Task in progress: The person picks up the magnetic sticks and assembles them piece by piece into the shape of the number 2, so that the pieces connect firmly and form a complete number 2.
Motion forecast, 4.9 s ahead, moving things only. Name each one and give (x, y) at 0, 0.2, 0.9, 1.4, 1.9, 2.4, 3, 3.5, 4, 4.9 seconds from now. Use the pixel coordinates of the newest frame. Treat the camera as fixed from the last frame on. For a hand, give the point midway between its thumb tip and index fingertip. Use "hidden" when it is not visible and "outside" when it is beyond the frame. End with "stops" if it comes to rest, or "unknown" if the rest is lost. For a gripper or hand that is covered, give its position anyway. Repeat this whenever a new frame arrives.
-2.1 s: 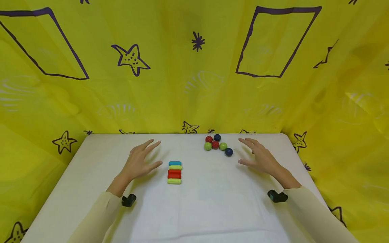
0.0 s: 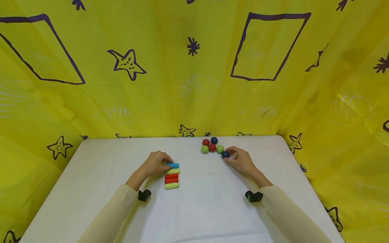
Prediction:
light blue magnetic stick: (173, 165) (173, 164) (186, 164) (199, 167) (206, 167) (206, 167) (208, 167) (211, 166) stops
dark blue magnetic ball: (226, 155) (225, 158) (218, 165) (216, 166) (216, 167) (216, 166) (218, 166) (221, 165) stops
left hand: (175, 166) (175, 166) (189, 166) (201, 168) (209, 169) (208, 168) (209, 162) (209, 149) stops
right hand: (228, 156) (228, 158) (220, 166) (218, 168) (218, 168) (218, 168) (219, 168) (223, 166) stops

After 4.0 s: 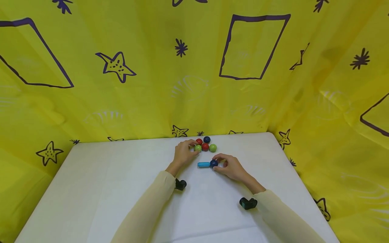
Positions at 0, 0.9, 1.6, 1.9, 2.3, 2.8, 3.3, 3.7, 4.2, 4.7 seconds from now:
light blue magnetic stick: (204, 165) (204, 164) (204, 164) (203, 164) (203, 164) (201, 164) (189, 160) (178, 156) (175, 154) (175, 153)
dark blue magnetic ball: (214, 163) (214, 163) (214, 163) (214, 163) (213, 163) (212, 162) (199, 158) (188, 155) (185, 153) (185, 151)
green magnetic ball: (198, 148) (198, 148) (188, 157) (189, 163) (193, 164) (192, 163) (179, 160) (168, 157) (166, 155) (166, 154)
left hand: (202, 148) (202, 148) (192, 158) (194, 163) (198, 165) (196, 164) (182, 160) (172, 157) (169, 155) (169, 154)
right hand: (216, 165) (216, 165) (215, 164) (215, 164) (215, 164) (214, 163) (201, 159) (190, 156) (187, 153) (187, 152)

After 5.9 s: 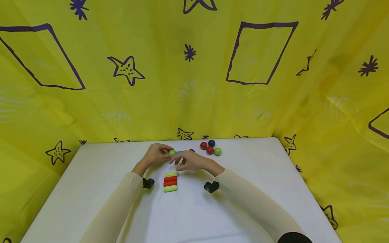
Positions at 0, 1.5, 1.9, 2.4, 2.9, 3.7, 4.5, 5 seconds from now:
yellow-green magnetic stick: (172, 174) (175, 173) (178, 171) (192, 167) (198, 164) (193, 161) stops
right hand: (176, 168) (175, 175) (180, 173) (193, 168) (200, 166) (195, 160) stops

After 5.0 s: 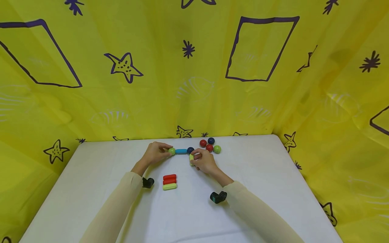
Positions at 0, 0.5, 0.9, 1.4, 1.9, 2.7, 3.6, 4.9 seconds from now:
green magnetic ball: (218, 149) (218, 149) (218, 149) (218, 149) (218, 149) (218, 149) (217, 149) (211, 155)
right hand: (194, 159) (194, 159) (194, 159) (196, 157) (207, 153) (220, 148) (220, 149) (214, 157)

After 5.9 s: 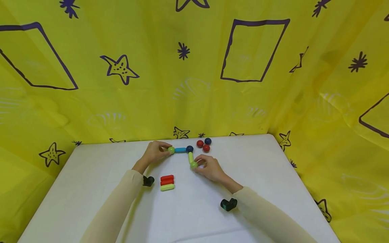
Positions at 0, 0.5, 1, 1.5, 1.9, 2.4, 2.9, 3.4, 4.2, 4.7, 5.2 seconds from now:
left hand: (174, 151) (175, 149) (186, 149) (192, 154) (196, 158) stops

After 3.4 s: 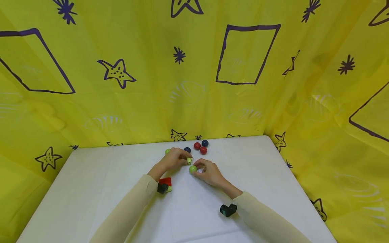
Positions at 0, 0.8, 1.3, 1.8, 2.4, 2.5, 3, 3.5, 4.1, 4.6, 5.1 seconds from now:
red magnetic stick: (166, 180) (166, 180) (166, 180) (166, 180) (166, 180) (166, 180) (166, 180) (165, 179) (166, 178) (168, 175) (171, 166)
left hand: (193, 161) (192, 161) (193, 161) (193, 161) (183, 159) (179, 161) (167, 173) (166, 179) (168, 178) (170, 176) (173, 168)

